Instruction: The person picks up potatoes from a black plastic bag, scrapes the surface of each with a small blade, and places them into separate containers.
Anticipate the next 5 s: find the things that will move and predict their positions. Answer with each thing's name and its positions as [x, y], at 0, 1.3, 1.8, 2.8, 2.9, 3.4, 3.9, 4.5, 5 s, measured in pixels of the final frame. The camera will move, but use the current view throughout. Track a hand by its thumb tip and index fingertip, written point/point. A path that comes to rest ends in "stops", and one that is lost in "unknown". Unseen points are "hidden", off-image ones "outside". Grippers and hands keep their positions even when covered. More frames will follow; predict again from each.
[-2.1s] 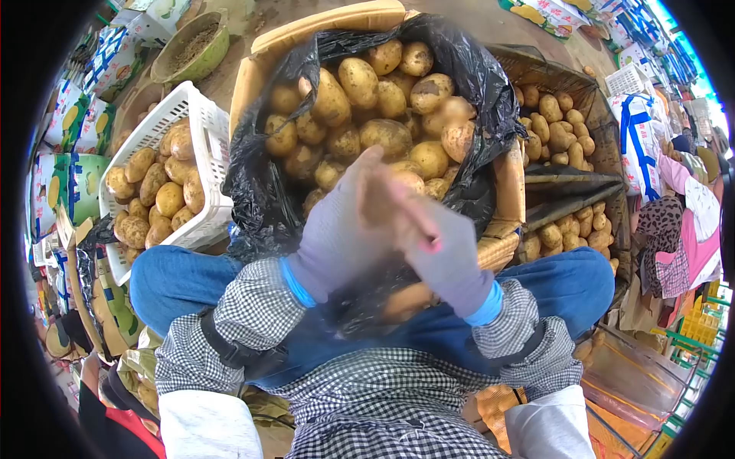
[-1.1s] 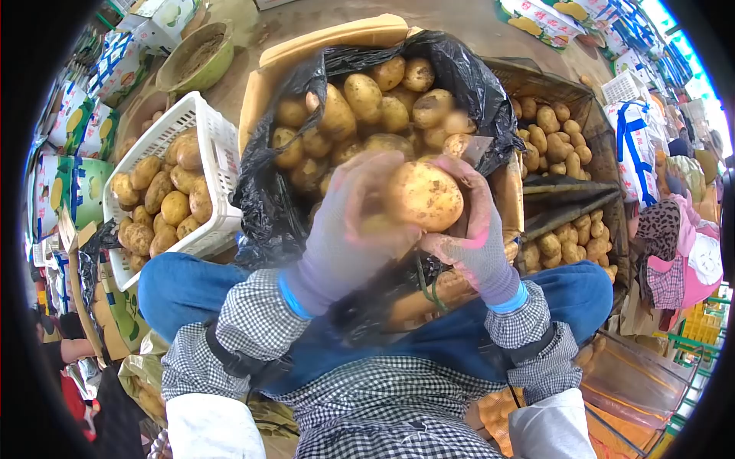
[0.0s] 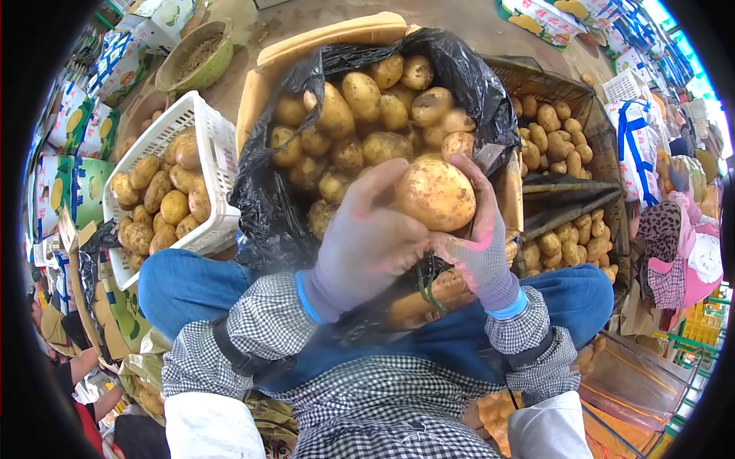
small metal blade with green cord: [485, 161] [591, 252] [579, 221] [533, 206] [526, 205] hidden hidden hidden hidden
oblong potato with dirt patches: [432, 107] [432, 107] [432, 108] [432, 110] [435, 107] [466, 207] [432, 210] [434, 209] [423, 226]
left hand: [416, 237]/[413, 207] [388, 177]/[376, 145] [435, 115]/[430, 89] [443, 129]/[420, 86] [451, 127]/[422, 88] [461, 218]/[490, 165] [420, 260]/[412, 162] [405, 204]/[405, 169] [407, 203]/[433, 211]
right hand: [428, 236]/[456, 158] [613, 242]/[599, 224] [599, 210]/[582, 190] [550, 192]/[528, 171] [541, 191]/[520, 170] [510, 187]/[445, 182] [473, 213]/[432, 177] [444, 240]/[449, 167] [465, 194]/[460, 171]

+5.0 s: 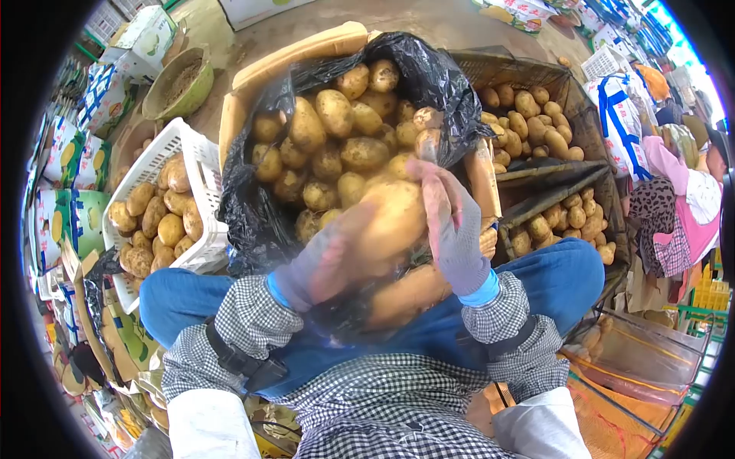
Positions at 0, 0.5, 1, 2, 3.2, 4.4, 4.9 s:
small metal blade with green cord: hidden [398, 136] [370, 161] [370, 147] [385, 148] [406, 124] [523, 170]
oblong potato with dirt patches: [388, 220] [377, 207] [353, 174] [348, 172] [352, 180] [356, 170] [434, 175]
left hand: [364, 199]/[397, 205] [346, 178]/[395, 195] [315, 162]/[371, 164] [372, 213]/[337, 159] [350, 212]/[333, 185] [348, 188]/[326, 141] [335, 171]/[336, 170]
right hand: [425, 184]/[421, 164] [403, 158]/[391, 157] [398, 187]/[375, 149] [386, 185]/[379, 140] [404, 184]/[383, 149] [400, 209]/[384, 141] [467, 193]/[450, 156]

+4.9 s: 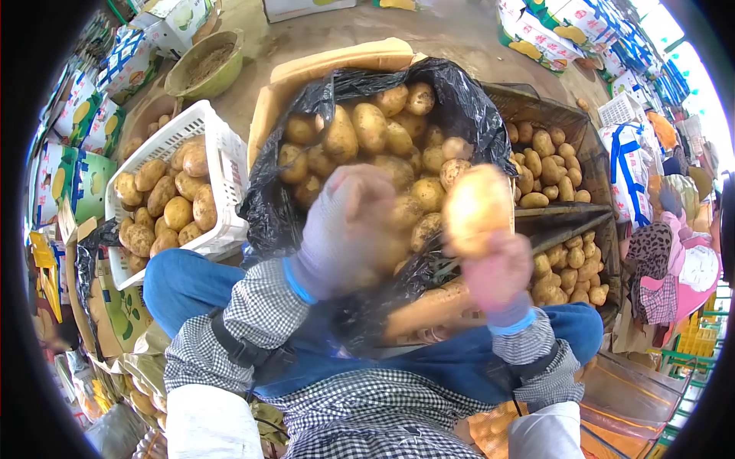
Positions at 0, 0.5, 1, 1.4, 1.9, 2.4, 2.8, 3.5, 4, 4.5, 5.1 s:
small metal blade with green cord: [544, 213] [583, 244] [430, 198] [390, 186] [398, 186] [397, 190] [382, 208] [375, 230] [420, 185] hidden hidden
smooth oval yellow potato: hidden [405, 212] [399, 209] [376, 199] [378, 207] [375, 198] [376, 201] [373, 196] [383, 203] [414, 214] [432, 213]
left hand: [385, 192]/[385, 190] [412, 223]/[406, 191] [385, 190]/[410, 183] [363, 193]/[375, 171] [389, 231]/[374, 180] [388, 224]/[381, 180] [348, 183]/[386, 179] [343, 181]/[391, 190] [348, 185]/[385, 183] [409, 245]/[387, 178] [400, 246]/[388, 178]
right hand: [502, 232]/[486, 194] [609, 238]/[602, 220] [443, 230]/[439, 193] [402, 218]/[399, 185] [412, 221]/[406, 189] [413, 223]/[409, 188] [411, 233]/[403, 196] [392, 254]/[373, 228] [427, 221]/[430, 178] [425, 239]/[417, 184] [446, 230]/[436, 182]

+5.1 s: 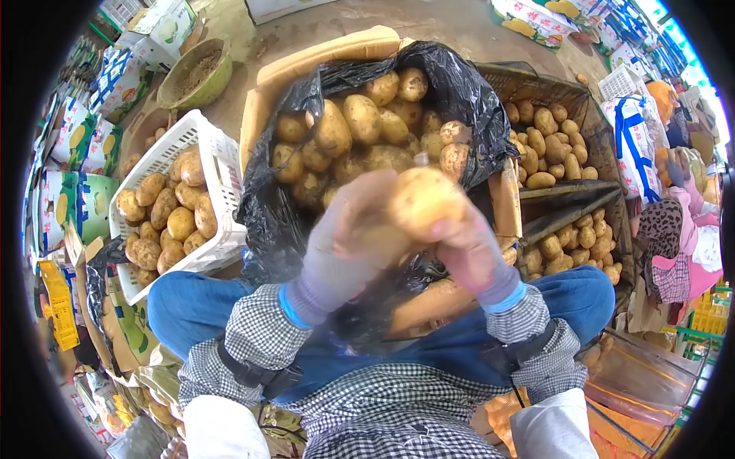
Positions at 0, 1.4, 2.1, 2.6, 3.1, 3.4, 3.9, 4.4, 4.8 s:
small metal blade with green cord: hidden [425, 171] [406, 188] [418, 184] [438, 163] [443, 155] hidden hidden hidden
large oval yellow potato: hidden [395, 221] [374, 210] [391, 208] [390, 200] [399, 208] [448, 180] [709, 289] hidden
left hand: [396, 241]/[377, 170] [391, 195]/[418, 183] [396, 205]/[407, 197] [388, 209]/[401, 184] [403, 228]/[387, 168] [404, 235]/[392, 172] [373, 169]/[361, 124] [399, 250]/[414, 230] [417, 228]/[423, 201]
right hand: [442, 222]/[431, 170] [446, 204]/[441, 167] [424, 221]/[412, 180] [432, 211]/[427, 174] [444, 206]/[439, 167] [450, 203]/[441, 169] [497, 167]/[449, 153] [711, 323]/[715, 294] unknown

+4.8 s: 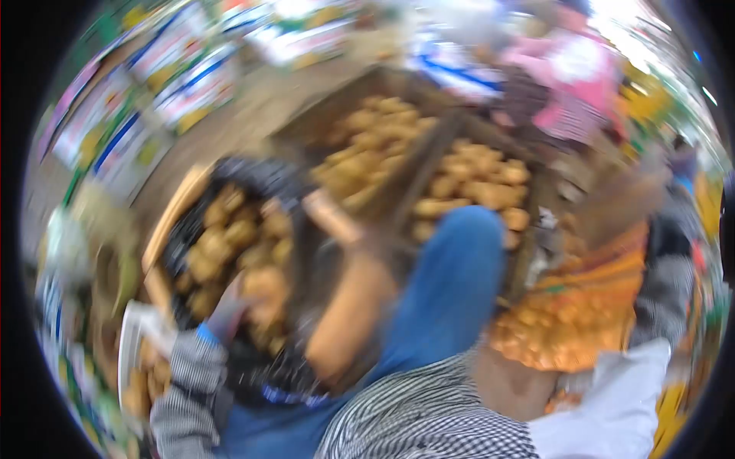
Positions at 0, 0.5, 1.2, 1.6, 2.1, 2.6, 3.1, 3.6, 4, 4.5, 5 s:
small metal blade with green cord: hidden [223, 254] [219, 279] [225, 284] [231, 300] [229, 281] [230, 286] [227, 271] [225, 286] [233, 260] [242, 234]
large plump golden potato: [264, 294] [218, 307] [230, 298] [239, 304] [244, 312] [240, 299] [238, 299] [225, 300] [225, 303] [231, 283] [245, 284]
left hand: [268, 294]/[267, 273] [235, 323]/[228, 284] [252, 311]/[210, 286] [259, 317]/[219, 288] [265, 324]/[233, 288] [256, 317]/[213, 281] [258, 313]/[210, 279] [208, 300]/[223, 281] [211, 304]/[225, 286] [215, 304]/[213, 274] [255, 310]/[219, 276]
right hand: [683, 121]/[681, 115] [258, 260]/[233, 239] [240, 283]/[222, 264] [251, 293]/[230, 279] [251, 298]/[235, 293] [251, 287]/[233, 274] [253, 299]/[233, 284] [246, 281]/[229, 264] [256, 301]/[228, 284] [247, 293]/[246, 272] [272, 319]/[246, 249]

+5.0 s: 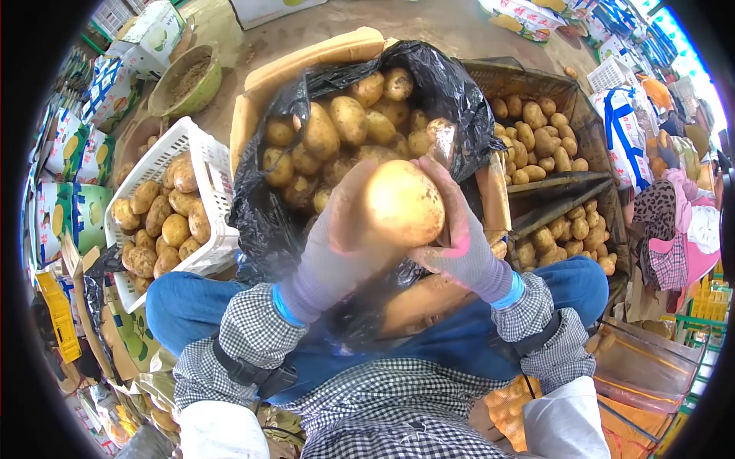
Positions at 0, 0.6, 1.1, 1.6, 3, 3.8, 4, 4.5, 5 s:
small metal blade with green cord: [442, 147] [448, 153] [519, 178] [569, 200] hidden [404, 199] [394, 202] hidden hidden
large plump golden potato: [403, 203] [410, 209] [598, 225] hidden hidden hidden hidden hidden hidden
long spotted yellow potato: [348, 120] [348, 120] [348, 120] [354, 120] [376, 235] [371, 228] [370, 224] [474, 181] [452, 196]
left hand: [401, 245]/[372, 167] [403, 251]/[383, 174] [342, 197]/[333, 151] [365, 140]/[376, 106] [393, 270]/[385, 209] [338, 200]/[387, 205] [341, 199]/[384, 197] [357, 178]/[364, 158] [472, 250]/[452, 157]
right hand: [404, 263]/[426, 163] [410, 260]/[430, 172] [593, 224]/[594, 209] [586, 198]/[578, 179] [416, 248]/[394, 225] [425, 232]/[411, 204] [425, 228]/[414, 194] [510, 178]/[464, 168] [485, 210]/[461, 191]

